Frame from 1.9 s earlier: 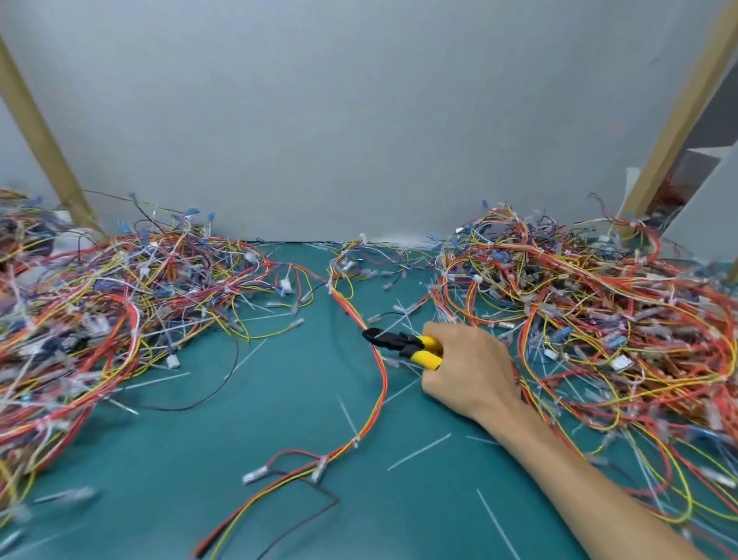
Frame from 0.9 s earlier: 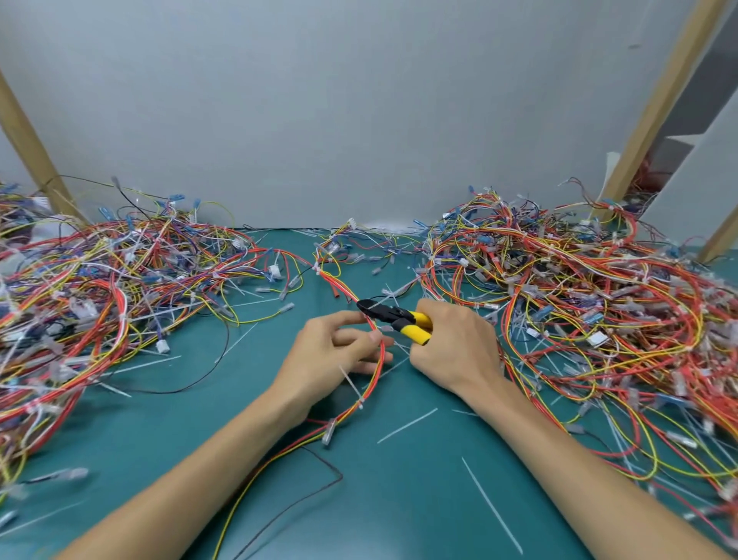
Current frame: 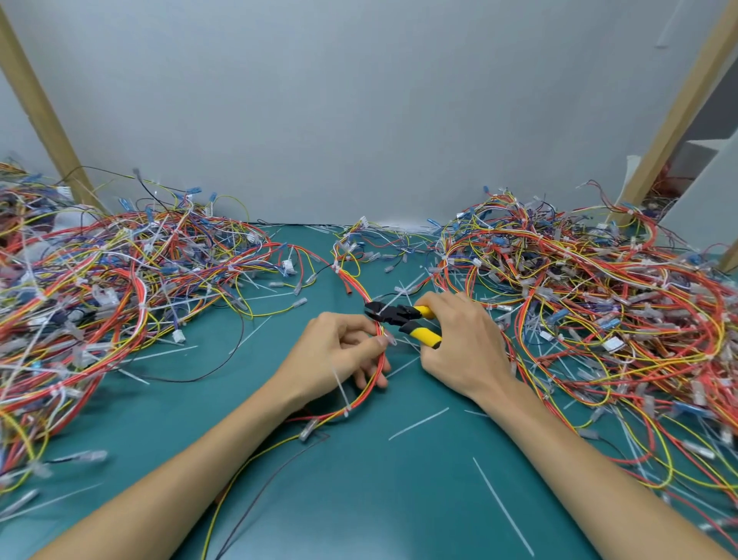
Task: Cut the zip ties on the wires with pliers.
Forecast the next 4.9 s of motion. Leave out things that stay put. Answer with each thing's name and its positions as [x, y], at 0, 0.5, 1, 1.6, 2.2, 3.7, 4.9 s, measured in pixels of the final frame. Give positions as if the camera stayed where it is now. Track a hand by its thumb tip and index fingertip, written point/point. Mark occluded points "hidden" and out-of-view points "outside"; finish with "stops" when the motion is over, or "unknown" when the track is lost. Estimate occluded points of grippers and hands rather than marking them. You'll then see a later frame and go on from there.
yellow-handled cutting pliers: [411, 320] [412, 318] [412, 319] [413, 322] [413, 323] [416, 319] [443, 302]
red and yellow wire harness: [381, 341] [380, 339] [379, 339] [378, 339] [378, 339] [379, 336] [426, 304]
left hand: [386, 339]/[387, 349] [381, 337]/[387, 342] [377, 334]/[386, 341] [377, 336]/[387, 343] [379, 336]/[387, 346] [380, 336]/[390, 346] [424, 302]/[423, 322]
right hand: [425, 342]/[420, 315] [431, 343]/[422, 310] [433, 343]/[431, 326] [432, 345]/[440, 338] [430, 341]/[440, 338] [432, 345]/[443, 338] [428, 303]/[450, 328]

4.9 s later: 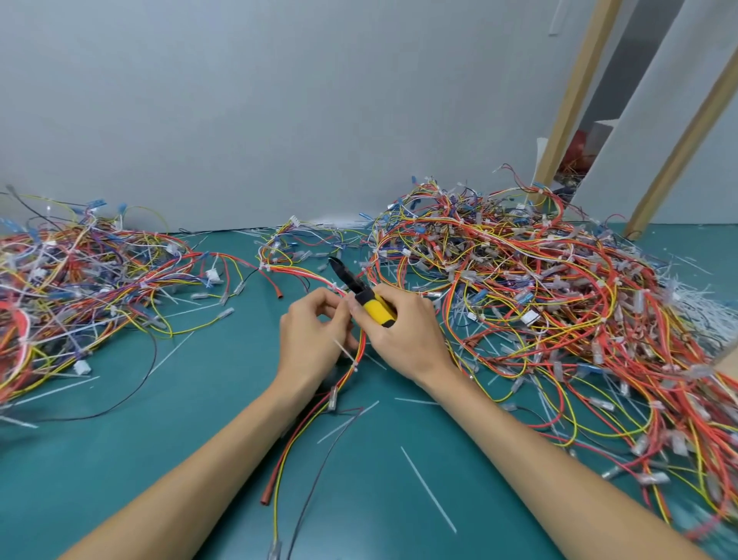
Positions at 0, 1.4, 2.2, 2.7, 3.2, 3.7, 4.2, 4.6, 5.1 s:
yellow-handled cutting pliers: [364, 296] [403, 274] [405, 272] [399, 276] [385, 279] [354, 298] [343, 312] [344, 316] [359, 310]
red and yellow wire harness: [349, 300] [359, 289] [349, 291] [316, 287] [301, 282] [262, 267] [283, 271] [296, 263] [306, 259]
left hand: [348, 298]/[348, 318] [349, 349]/[362, 337] [338, 330]/[356, 333] [328, 325]/[340, 319] [322, 313]/[334, 310] [284, 292]/[282, 303] [301, 307]/[291, 319] [308, 317]/[299, 325] [315, 310]/[327, 306]
right hand: [349, 299]/[374, 321] [376, 276]/[373, 294] [376, 295]/[385, 311] [378, 308]/[389, 310] [361, 316]/[383, 297] [352, 333]/[362, 291] [348, 346]/[345, 299] [345, 342]/[346, 312] [359, 332]/[370, 321]

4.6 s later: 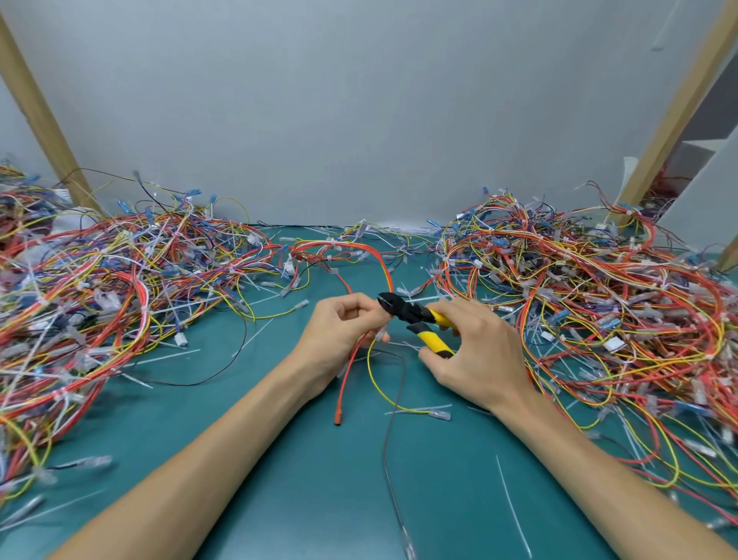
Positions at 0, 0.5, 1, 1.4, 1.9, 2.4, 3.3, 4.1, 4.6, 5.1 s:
yellow-handled cutting pliers: [422, 321] [439, 317] [452, 307] [428, 322] [431, 325] [430, 317] [429, 324] [436, 320] [437, 319] [431, 322]
red and yellow wire harness: [383, 264] [394, 261] [379, 263] [387, 267] [386, 269] [380, 267] [381, 270] [388, 274] [382, 279] [381, 282]
left hand: [388, 318]/[381, 325] [399, 312]/[408, 309] [381, 304]/[391, 300] [391, 318]/[396, 314] [389, 313]/[396, 310] [385, 312]/[390, 308] [385, 311]/[391, 307] [397, 322]/[398, 321] [398, 317]/[405, 324] [401, 326]/[399, 338]
right hand: [422, 347]/[424, 318] [438, 338]/[450, 329] [446, 332]/[453, 316] [428, 347]/[434, 317] [432, 345]/[441, 334] [434, 344]/[439, 310] [429, 345]/[438, 329] [436, 341]/[444, 324] [437, 337]/[440, 323] [428, 344]/[434, 313]

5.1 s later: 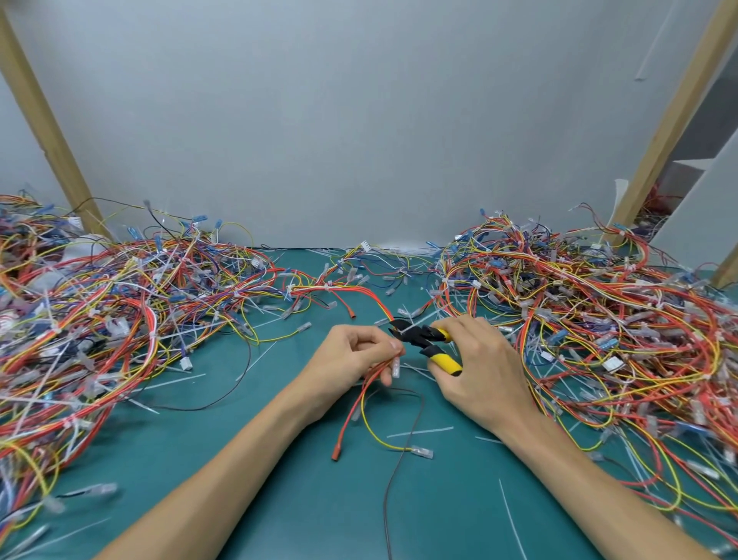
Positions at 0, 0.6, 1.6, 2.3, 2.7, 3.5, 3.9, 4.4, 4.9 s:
yellow-handled cutting pliers: [431, 343] [436, 351] [437, 352] [437, 352] [437, 350] [438, 349] [441, 346] [441, 352] [442, 354]
right hand: [429, 365]/[434, 335] [432, 366]/[448, 363] [431, 369]/[444, 364] [434, 370]/[451, 362] [438, 371]/[447, 356] [443, 368]/[448, 351] [443, 370]/[445, 340] [448, 372]/[462, 369] [452, 374]/[461, 371]

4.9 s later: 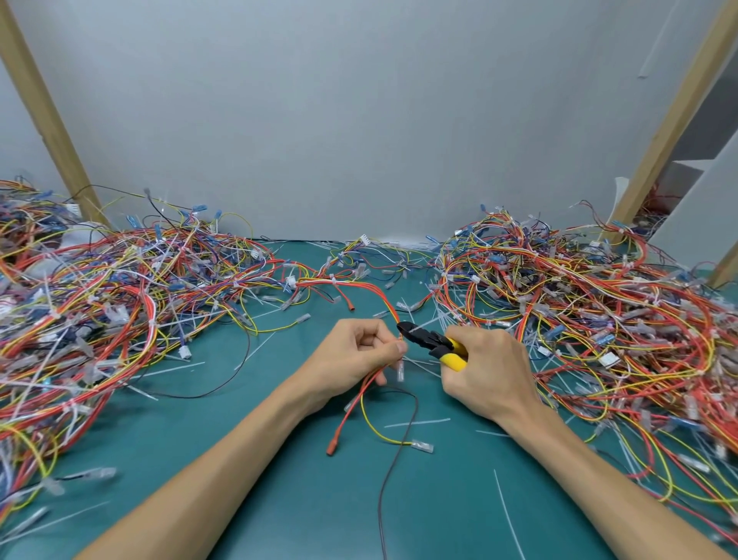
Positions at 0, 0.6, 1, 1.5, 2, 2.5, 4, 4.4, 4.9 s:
yellow-handled cutting pliers: [441, 346] [443, 336] [440, 345] [459, 319] [456, 313] [479, 308] [486, 303] [486, 303] [481, 307]
red and yellow wire harness: [389, 304] [389, 303] [388, 304] [390, 304] [390, 305] [494, 385] [407, 282] [326, 417] [292, 457]
left hand: [407, 346]/[395, 357] [404, 343]/[394, 355] [405, 345]/[394, 357] [405, 346]/[398, 357] [407, 333]/[406, 359] [473, 478]/[445, 473] [362, 95]/[386, 95] [336, 306]/[347, 309] [382, 272]/[385, 265]
right hand: [449, 367]/[459, 364] [447, 359]/[454, 331] [447, 361]/[453, 354] [455, 341]/[470, 327] [451, 336]/[476, 310] [461, 319]/[478, 305] [467, 321]/[492, 297] stops

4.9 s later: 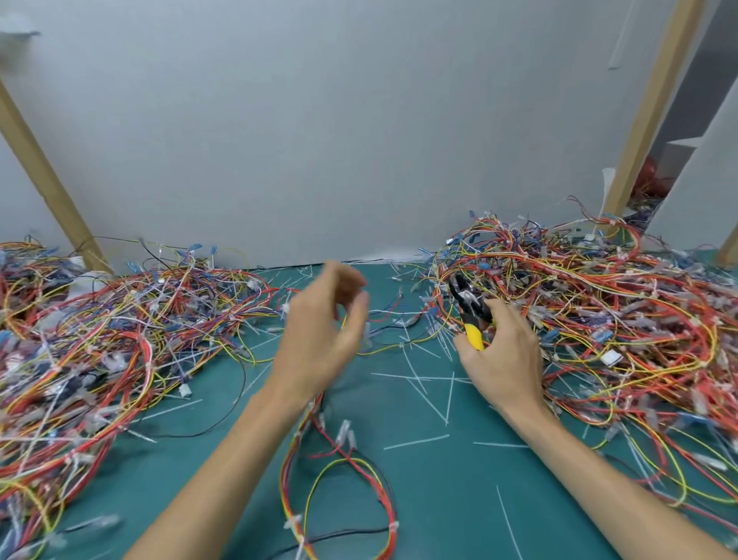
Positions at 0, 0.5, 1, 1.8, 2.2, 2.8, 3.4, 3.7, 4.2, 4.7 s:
yellow-handled cutting pliers: [473, 316] [468, 317] [461, 326] [477, 327] [452, 320] [440, 312] [431, 318] [421, 338] [410, 348] [403, 354]
red and yellow wire harness: [286, 491] [277, 526] [278, 525] [241, 552] outside outside outside stops
left hand: [364, 294]/[366, 287] [368, 338]/[368, 340] [377, 342]/[371, 356] [354, 334]/[362, 333] [354, 340]/[357, 350] [352, 338]/[345, 359] [349, 332]/[338, 350] [345, 334]/[336, 349] [344, 335]/[341, 353] [347, 338]/[348, 360]
right hand: [456, 332]/[478, 305] [453, 335]/[464, 316] [436, 323]/[440, 299] [449, 318]/[464, 359] [443, 347]/[469, 348] [422, 352]/[457, 309] [424, 339]/[438, 309] [417, 361]/[429, 328] [411, 372]/[421, 342] [405, 380]/[414, 348]

